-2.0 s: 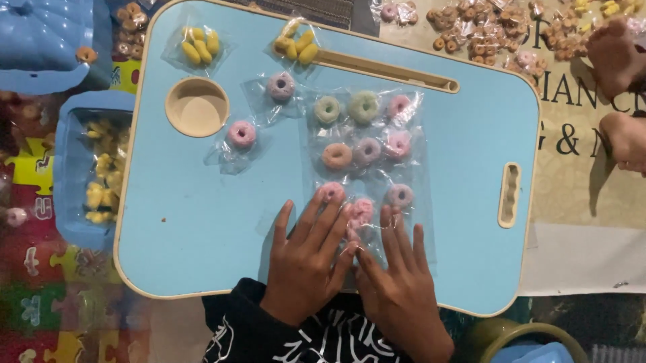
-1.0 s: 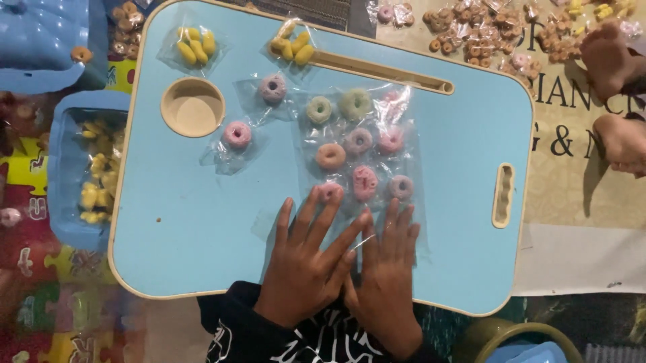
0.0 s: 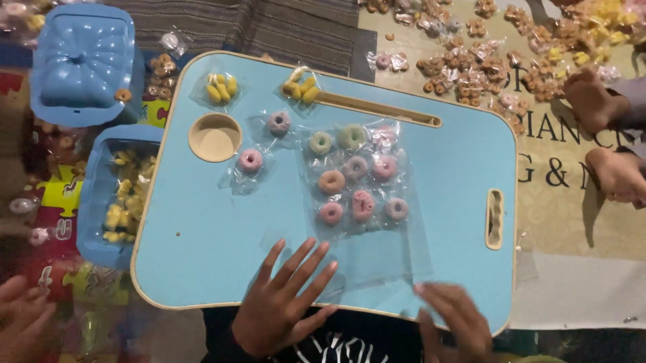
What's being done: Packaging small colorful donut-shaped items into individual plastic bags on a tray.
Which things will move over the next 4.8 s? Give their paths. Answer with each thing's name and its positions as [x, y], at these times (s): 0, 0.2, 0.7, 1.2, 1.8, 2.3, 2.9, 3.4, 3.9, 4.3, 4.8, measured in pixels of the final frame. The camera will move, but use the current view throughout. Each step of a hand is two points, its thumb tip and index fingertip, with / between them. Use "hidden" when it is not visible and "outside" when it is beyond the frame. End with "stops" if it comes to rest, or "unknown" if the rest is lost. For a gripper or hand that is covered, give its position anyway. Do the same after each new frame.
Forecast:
clear bag of nine pastel donuts: [359, 190] [359, 190] [359, 190] [367, 182] [365, 181] [370, 190] [375, 182] [384, 184] outside [520, 269] [522, 259]
left hand: [335, 309]/[334, 265] [325, 308]/[328, 266] [318, 306]/[325, 265] [312, 266]/[318, 246] [316, 230]/[318, 221] [315, 226]/[312, 221] [352, 248]/[354, 210] [345, 247]/[345, 206] [344, 259]/[342, 220] [346, 256]/[343, 219] [353, 259]/[356, 204]
right hand: [421, 314]/[417, 289] [434, 284]/[414, 250] [426, 295]/[413, 267] [426, 282]/[422, 267] [416, 259]/[418, 257] [416, 251]/[418, 259] [419, 255]/[437, 250] [389, 219]/[380, 189] outside [498, 282]/[507, 267] [594, 289]/[644, 271]

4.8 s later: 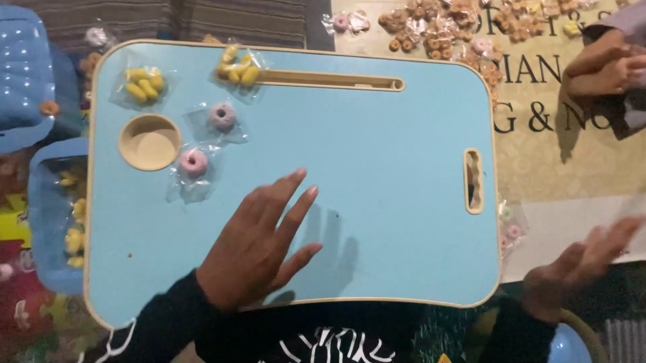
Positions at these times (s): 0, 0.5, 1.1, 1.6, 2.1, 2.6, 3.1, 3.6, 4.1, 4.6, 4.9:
left hand: [319, 246]/[314, 188] [332, 155]/[321, 150] [332, 179]/[335, 172] [340, 157]/[359, 146] [342, 176]/[346, 164] [327, 173]/[316, 158] [329, 217]/[322, 195] [324, 216]/[299, 209] [318, 191]/[290, 199] [319, 171]/[320, 136] [331, 182]/[307, 189]
right hand: [577, 244]/[627, 220] [349, 137]/[371, 143] [374, 146]/[388, 155] [354, 153]/[371, 110] [348, 136]/[375, 122] [341, 139]/[343, 121] [327, 204]/[353, 192] [358, 189]/[371, 203] [334, 196]/[355, 210] [337, 219]/[364, 237] [362, 177]/[378, 182]

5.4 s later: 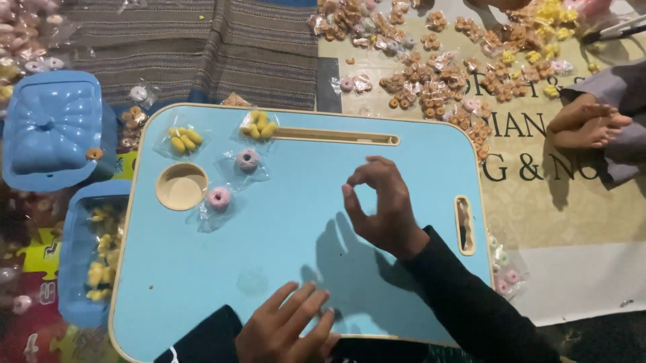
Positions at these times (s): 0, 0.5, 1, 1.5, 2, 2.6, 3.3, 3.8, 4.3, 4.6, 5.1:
large clear plastic bag: hidden hidden hidden hidden hidden hidden [259, 293] [378, 226] [349, 204] [353, 204] [342, 213]
left hand: [338, 332]/[329, 314] [309, 293]/[301, 272] [306, 285]/[294, 268] [280, 265]/[276, 223] [66, 294]/[55, 287] [154, 353]/[129, 343] [204, 260]/[211, 255] [329, 209]/[344, 188] [330, 212]/[341, 181] [333, 218]/[312, 192] [314, 206]/[319, 203]
right hand: [348, 188]/[355, 183] [352, 231]/[371, 252] [351, 262]/[365, 235] [318, 284]/[337, 220] [258, 329]/[244, 234] [308, 277]/[327, 228] [376, 323]/[350, 205] [422, 215]/[465, 187] [384, 161]/[389, 137] [395, 160]/[412, 128] [351, 202]/[339, 172]

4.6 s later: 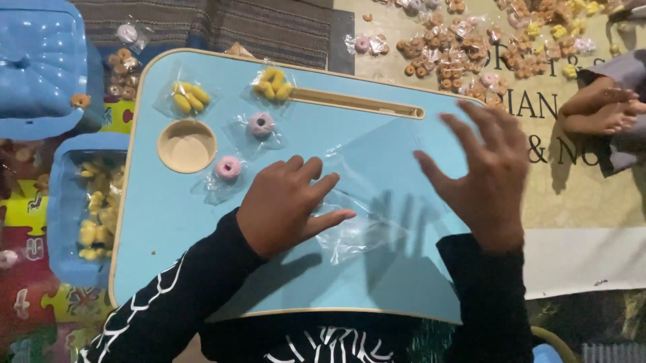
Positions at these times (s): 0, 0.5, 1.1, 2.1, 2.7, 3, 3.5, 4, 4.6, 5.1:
large clear plastic bag: [376, 197] [359, 202] [363, 211] [372, 209] [372, 209] [372, 209] [372, 209] [372, 209] [357, 208] [361, 208]
small packet of yellow banana-shaped pieces: [190, 98] [190, 98] [190, 98] hidden hidden [265, 98] [314, 131] [354, 154] [428, 184] [439, 178]
small packet of yellow banana-shaped pieces: [273, 86] [273, 86] [273, 86] [273, 86] [273, 86] [284, 90] [351, 127] [397, 177] [449, 196] [387, 296]
wrapped pink donut: [228, 167] [228, 167] [228, 167] [228, 167] [232, 151] [234, 142] [237, 128] [240, 140] stops
left hand: [350, 209]/[329, 178] [326, 191]/[331, 188] [307, 188]/[336, 164] [257, 102]/[230, 59] [270, 100]/[273, 67] [276, 102]/[276, 58] [323, 132]/[343, 91] [365, 160]/[375, 124] [375, 270]/[358, 251] [363, 235]/[355, 234]
right hand: [419, 149]/[444, 117] [368, 191]/[357, 157] [343, 198]/[363, 135] [368, 172]/[396, 116] [372, 168]/[389, 117] [374, 167]/[392, 116] [374, 172]/[403, 105] [406, 161]/[393, 159] [441, 180]/[444, 181] [388, 317]/[379, 298]

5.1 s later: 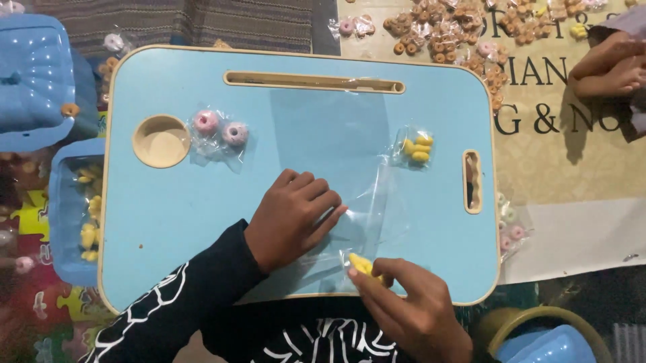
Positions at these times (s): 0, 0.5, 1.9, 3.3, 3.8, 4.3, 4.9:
large clear plastic bag: [338, 182] [340, 182] [353, 185] [354, 194] stops
small packet of yellow banana-shaped pieces: [363, 267] [361, 207] [360, 154] [345, 134] [360, 132] [358, 127] [367, 120]
left hand: [338, 207]/[330, 207] [349, 201]/[342, 195] [374, 240]/[373, 230] [302, 157]/[297, 119] [296, 152]/[294, 117] [297, 151]/[295, 122] [376, 161]/[369, 136]
right hand: [366, 289]/[353, 269] [345, 270]/[357, 226] [343, 230]/[347, 181] [332, 215]/[339, 162] [332, 212]/[345, 158] [329, 210]/[353, 154] [333, 214]/[359, 159]

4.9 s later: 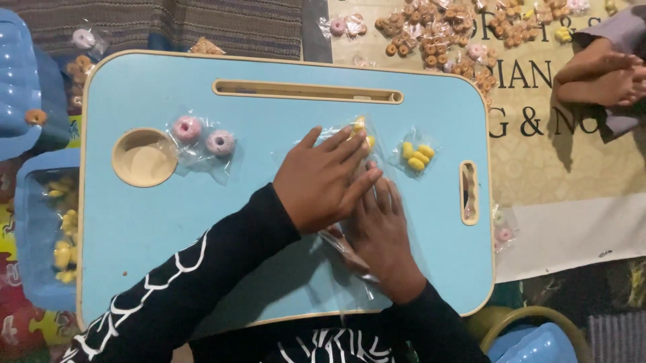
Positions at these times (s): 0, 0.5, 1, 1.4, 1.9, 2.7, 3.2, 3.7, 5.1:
large clear plastic bag: [343, 207] [361, 210] [342, 193] [332, 180] [333, 189] [334, 182] [328, 174] [339, 174] [352, 186]
small packet of yellow banana-shaped pieces: [417, 155] [417, 155] [431, 158] [459, 215] [354, 211] [335, 184] [318, 156] [311, 179] [325, 134]
small packet of yellow banana-shaped pieces: [362, 134] [356, 104] [356, 104] [356, 104] [356, 104] [356, 104] [303, 112] [304, 121] [362, 124]
left hand: [373, 177]/[363, 149] [351, 167]/[352, 128] [378, 242]/[373, 184] [346, 242]/[343, 235] [359, 245]/[355, 240] [355, 251]/[365, 238] [372, 241]/[364, 233] [299, 151]/[281, 134] [322, 192]/[283, 112]
right hand: [327, 228]/[353, 173] [374, 336]/[358, 285] [432, 178]/[441, 144] [472, 233]/[477, 219] [374, 276]/[390, 244] [325, 247]/[330, 192] [327, 196]/[329, 154] [330, 207]/[320, 178] [326, 207]/[326, 158]

